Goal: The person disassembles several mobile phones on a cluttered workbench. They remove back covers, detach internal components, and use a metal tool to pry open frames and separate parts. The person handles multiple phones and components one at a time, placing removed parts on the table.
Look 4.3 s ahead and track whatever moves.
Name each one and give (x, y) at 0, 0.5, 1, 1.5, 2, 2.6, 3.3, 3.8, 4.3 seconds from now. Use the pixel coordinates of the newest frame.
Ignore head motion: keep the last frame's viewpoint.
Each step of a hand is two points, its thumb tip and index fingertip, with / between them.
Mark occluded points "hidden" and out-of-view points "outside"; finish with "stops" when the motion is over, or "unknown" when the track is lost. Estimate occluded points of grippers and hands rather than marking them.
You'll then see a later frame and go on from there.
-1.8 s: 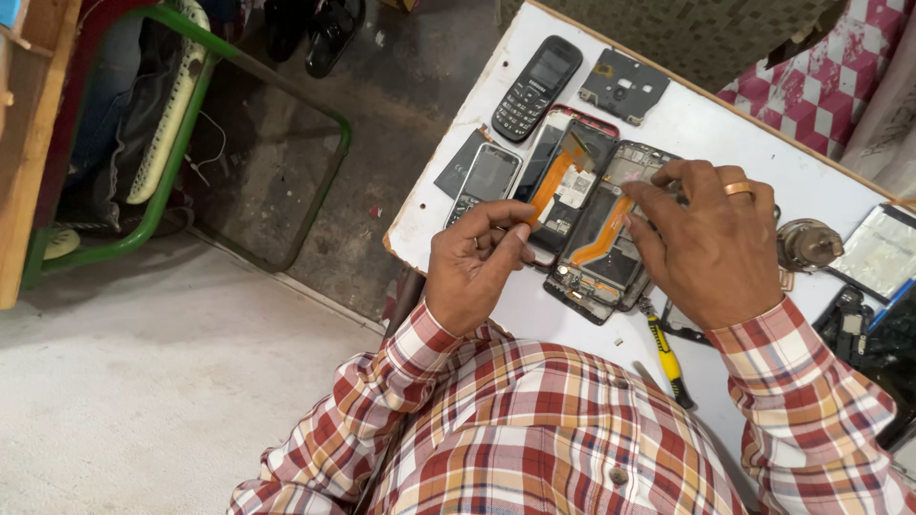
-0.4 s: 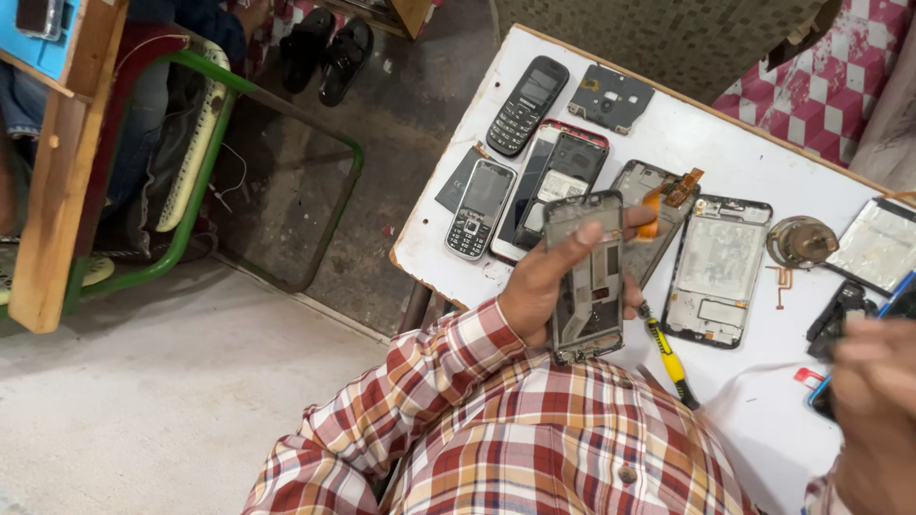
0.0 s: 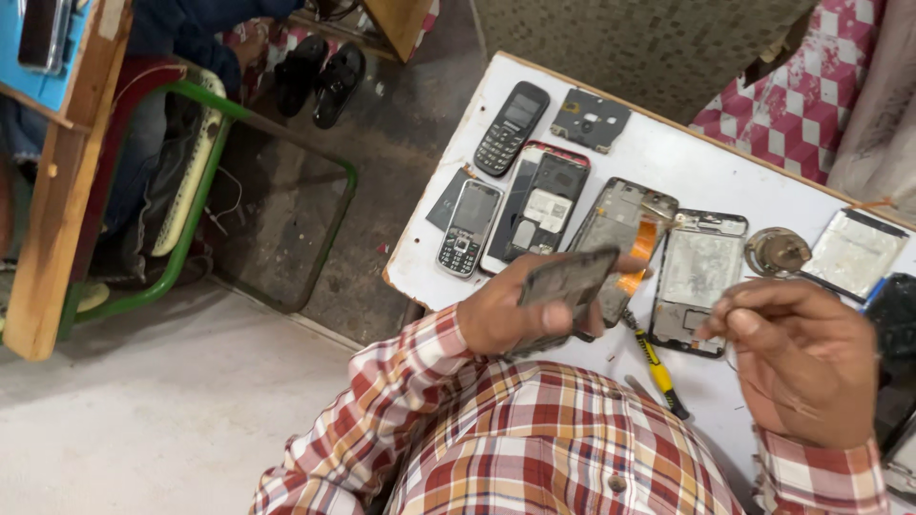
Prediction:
black and grey phone midframe: (564, 298) (612, 377) (468, 264) (470, 253) (601, 258) (617, 261) (646, 291) (660, 282) (661, 287)
orange flex cable: (640, 255) (687, 311) outside hidden hidden hidden hidden hidden hidden
left hand: (566, 317)/(631, 271) (609, 455)/(662, 358) (465, 231)/(522, 238) (468, 222)/(550, 236) (549, 223)/(646, 244) (564, 238)/(638, 256) (636, 325)/(649, 265) (621, 301)/(645, 303) (620, 301)/(643, 314)
right hand: (737, 310)/(735, 302) (731, 291)/(724, 279) outside outside (874, 362)/(900, 356) (611, 369)/(628, 337) (607, 392)/(641, 341) (696, 341)/(682, 314) (697, 348)/(682, 325)

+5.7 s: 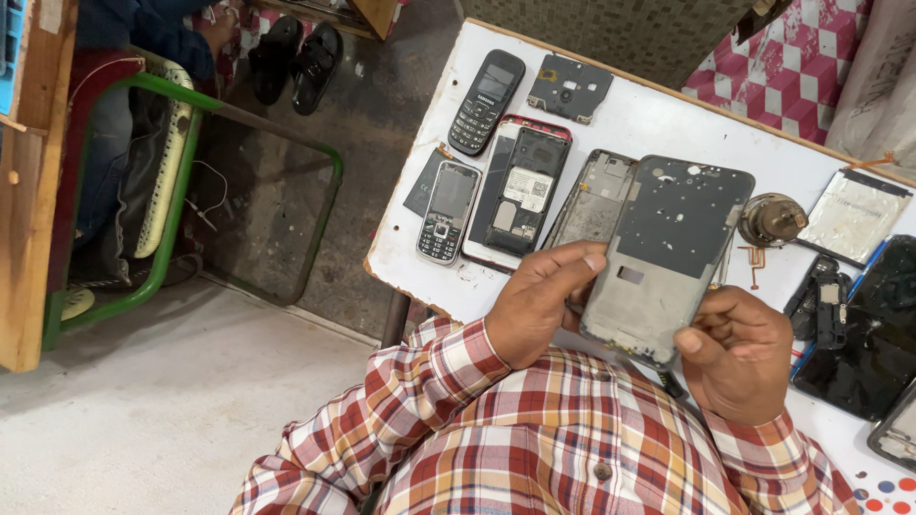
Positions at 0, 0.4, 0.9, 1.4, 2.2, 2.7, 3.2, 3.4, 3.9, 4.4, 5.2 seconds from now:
black and grey phone midframe: (666, 260) (585, 204) (549, 239) (545, 230) (502, 209) (493, 205) (496, 210) (495, 213) (498, 213) (498, 214) (368, 167)
yellow and black screwdriver: (654, 354) (654, 354) (724, 367) (813, 340) (677, 353) stops
grey backless phone with camera module: (897, 429) (897, 429) (897, 429) (897, 429) (897, 429) outside outside outside outside outside outside
blue smartphone: (863, 329) (863, 329) (863, 329) (863, 329) (863, 329) (863, 329) (863, 329) (863, 329) (863, 329) outside outside
pink phone: hidden hidden hidden hidden hidden hidden outside outside (895, 300) outside (913, 320)
left hand: (596, 259)/(627, 264) (533, 231)/(555, 222) (518, 241)/(548, 199) (496, 216)/(576, 230) (472, 202)/(536, 186) (467, 201)/(524, 184) (470, 206)/(527, 186) (470, 206)/(527, 188) (471, 210)/(531, 190) (467, 210)/(530, 193) (318, 180)/(407, 145)
right hand: (687, 332)/(683, 315) (674, 360)/(692, 335) (724, 387)/(740, 364) (811, 354)/(816, 347) (758, 380)/(786, 367) (908, 401)/outside outside outside (801, 358)/outside outside (850, 403)/(881, 396)

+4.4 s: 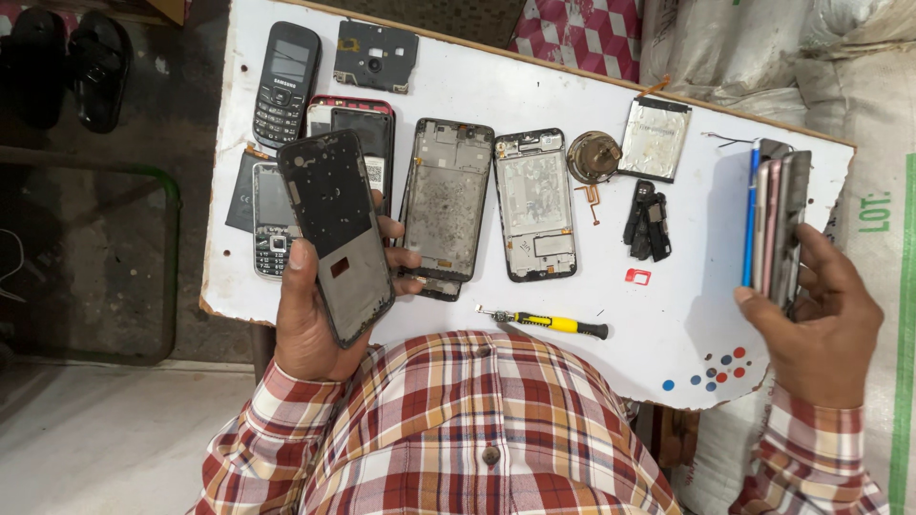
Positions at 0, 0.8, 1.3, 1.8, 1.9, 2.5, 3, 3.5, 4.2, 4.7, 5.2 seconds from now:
black and grey phone midframe: (336, 236) (154, 222) (86, 236) (49, 233) (60, 230) (90, 228) (86, 227) (97, 220) (106, 225) stops
yellow and black screwdriver: (552, 323) (552, 323) (663, 288) (687, 293) (643, 308) (561, 330) stops
grey backless phone with camera module: (790, 229) (746, 250) (746, 250) (746, 250) (746, 250) (767, 233) (762, 233) (756, 232) (755, 251) (729, 252) (805, 242)
blue smartphone: (753, 215) (726, 201) (726, 201) (726, 201) (726, 201) (737, 187) (881, 258) (713, 215) (748, 226) stops
pink phone: (771, 229) (718, 244) (718, 244) (718, 244) (718, 244) (726, 225) (718, 227) (711, 228) (733, 189) (723, 185) (764, 231)
left hand: (291, 245)/(372, 202) (76, 258)/(204, 183) (5, 281)/(137, 194) outside/(113, 202) outside/(123, 201) (3, 279)/(137, 199) outside/(129, 198) (14, 282)/(139, 198) (23, 282)/(141, 200) stops
right hand: (744, 287)/(803, 228) (702, 313)/(723, 299) (671, 309)/(677, 292) (693, 316)/(708, 305) (651, 324)/(662, 303) (706, 269)/(807, 211) (837, 290)/(836, 220) (701, 275)/(782, 217) (696, 290)/(792, 227) (676, 290)/(769, 234) (748, 291)/(837, 230)

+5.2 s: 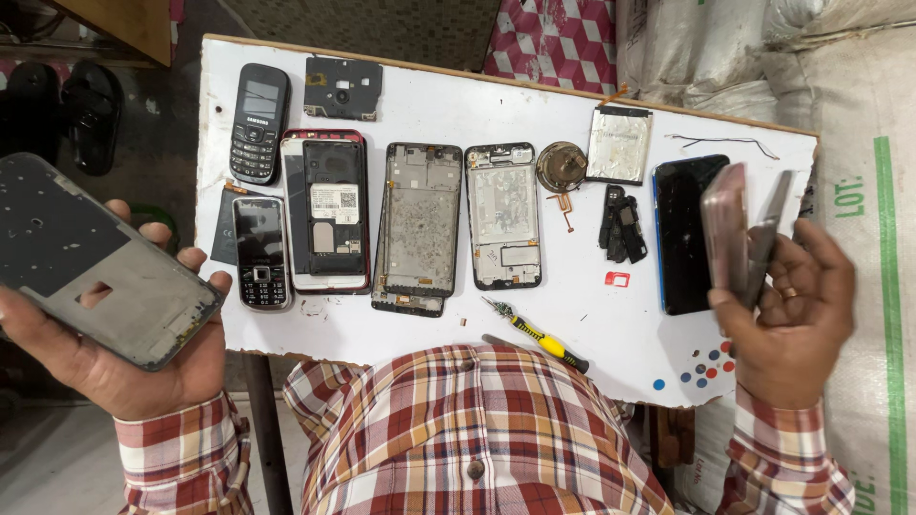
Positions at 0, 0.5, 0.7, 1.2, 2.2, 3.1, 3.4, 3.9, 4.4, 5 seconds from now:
grey backless phone with camera module: (767, 240) (880, 247) (848, 243) (846, 236) (672, 216) outside (873, 226) (709, 232) (714, 226) (703, 230)
blue smartphone: (687, 235) (687, 235) (687, 235) (687, 235) (687, 235) (687, 235) (687, 235) (687, 235) (676, 219) (673, 217)
pink phone: (730, 232) (843, 254) (795, 243) (787, 243) (707, 166) (915, 182) (846, 227) (716, 162) (729, 152) (738, 157)
gold and white phone: (714, 243) (796, 258) (760, 251) (698, 230) (698, 230) (827, 230) (825, 234) (745, 178) hidden hidden
left hand: (13, 322)/(128, 237) (13, 313)/(127, 230) (10, 317)/(122, 231) (18, 317)/(129, 234) (11, 309)/(133, 234) (21, 314)/(136, 234) (17, 314)/(133, 233) (11, 314)/(133, 236) (17, 301)/(145, 232) (17, 293)/(148, 226)
right hand: (723, 290)/(803, 226) (802, 308)/(803, 224) (732, 291)/(845, 225) (747, 294)/(814, 223) (622, 262)/(725, 187) (910, 290)/(832, 201) (808, 272)/(864, 223) (659, 277)/(735, 217) (664, 262)/(740, 221) (673, 275)/(742, 217)

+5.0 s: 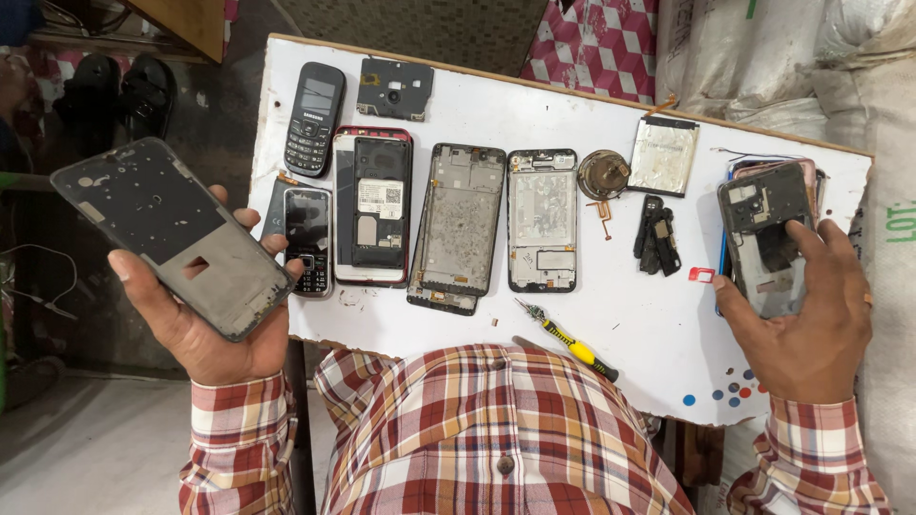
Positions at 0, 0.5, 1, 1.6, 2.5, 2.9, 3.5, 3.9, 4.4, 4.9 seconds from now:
black and grey phone midframe: (175, 237) (176, 238) (117, 272) (133, 268) (131, 269) (134, 266) (144, 256) (141, 263) (141, 254) (144, 250)
grey backless phone with camera module: (769, 240) (738, 242) (668, 308) stops
blue smartphone: (727, 229) (706, 296) stops
pink phone: (794, 172) (794, 177) hidden hidden hidden hidden (802, 193) stops
silver phone frame with black rim: (542, 220) (542, 220) (561, 251) (583, 269) stops
dull grey metal phone panel: (462, 219) (462, 219) (462, 219) (509, 235) (545, 149) (529, 200) (452, 231) stops
phone frame with orange ribbon and red sticker: (442, 300) (442, 300) (442, 300) (442, 300) (442, 300) (442, 300) (513, 229) (504, 240) (516, 233) (516, 233)
left hand: (103, 264)/(216, 209) (113, 265)/(213, 199) (49, 305)/(153, 219) (78, 296)/(151, 230) (80, 292)/(154, 232) (82, 290)/(154, 230) (91, 274)/(157, 217) (88, 281)/(158, 224) (91, 270)/(144, 216) (95, 267)/(151, 217)
right hand: (719, 288)/(796, 232) (648, 300)/(701, 255) (557, 323)/(564, 292) (510, 324)/(500, 289) (603, 211)/(601, 193) (557, 254)/(565, 236) (483, 315)/(494, 289) (511, 320)/(522, 294) (676, 210)/(694, 130) (626, 231)/(613, 186)

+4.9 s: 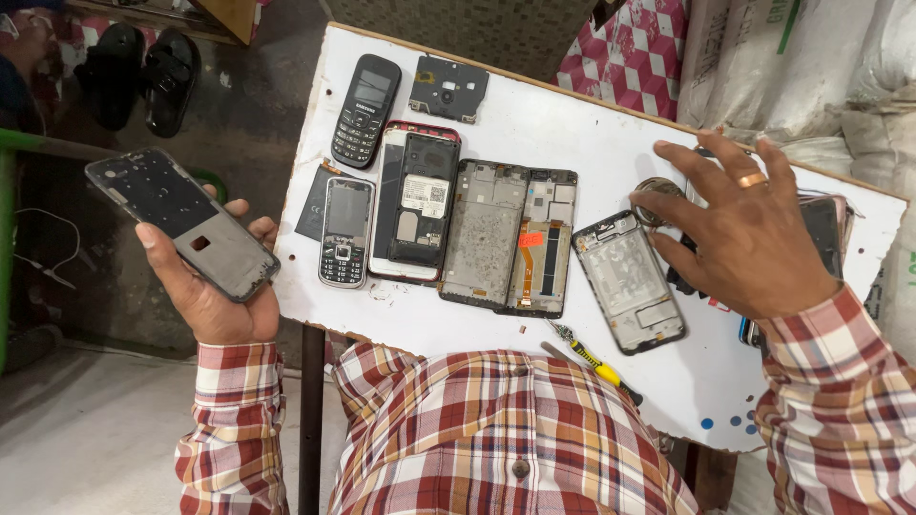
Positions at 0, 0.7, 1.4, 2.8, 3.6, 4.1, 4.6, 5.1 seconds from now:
black and grey phone midframe: (183, 225) (181, 224) (202, 204) hidden hidden hidden (310, 196) (110, 193)
grey backless phone with camera module: (819, 236) (819, 236) (852, 246) outside outside outside (915, 263) (847, 295)
blue smartphone: (747, 329) hidden hidden outside (903, 138) (910, 134) (891, 203) (748, 286)
pink phone: (840, 222) (840, 222) (878, 196) (868, 150) outside outside (866, 222) (815, 224)
gold and white phone: hidden hidden hidden (913, 148) outside outside hidden hidden
left hand: (137, 238)/(191, 193) (136, 243)/(181, 194) (170, 231)/(224, 192) (606, 215)/(580, 156) (790, 217)/(769, 192) (873, 237)/(893, 211) (299, 168)/(303, 128) (53, 188)/(107, 143)
right hand: (658, 243)/(648, 197) (650, 302)/(663, 244) (771, 292)/(879, 229) (807, 231)/outside (901, 229)/outside (900, 239)/outside (804, 328)/(888, 264) (758, 324)/(841, 296)

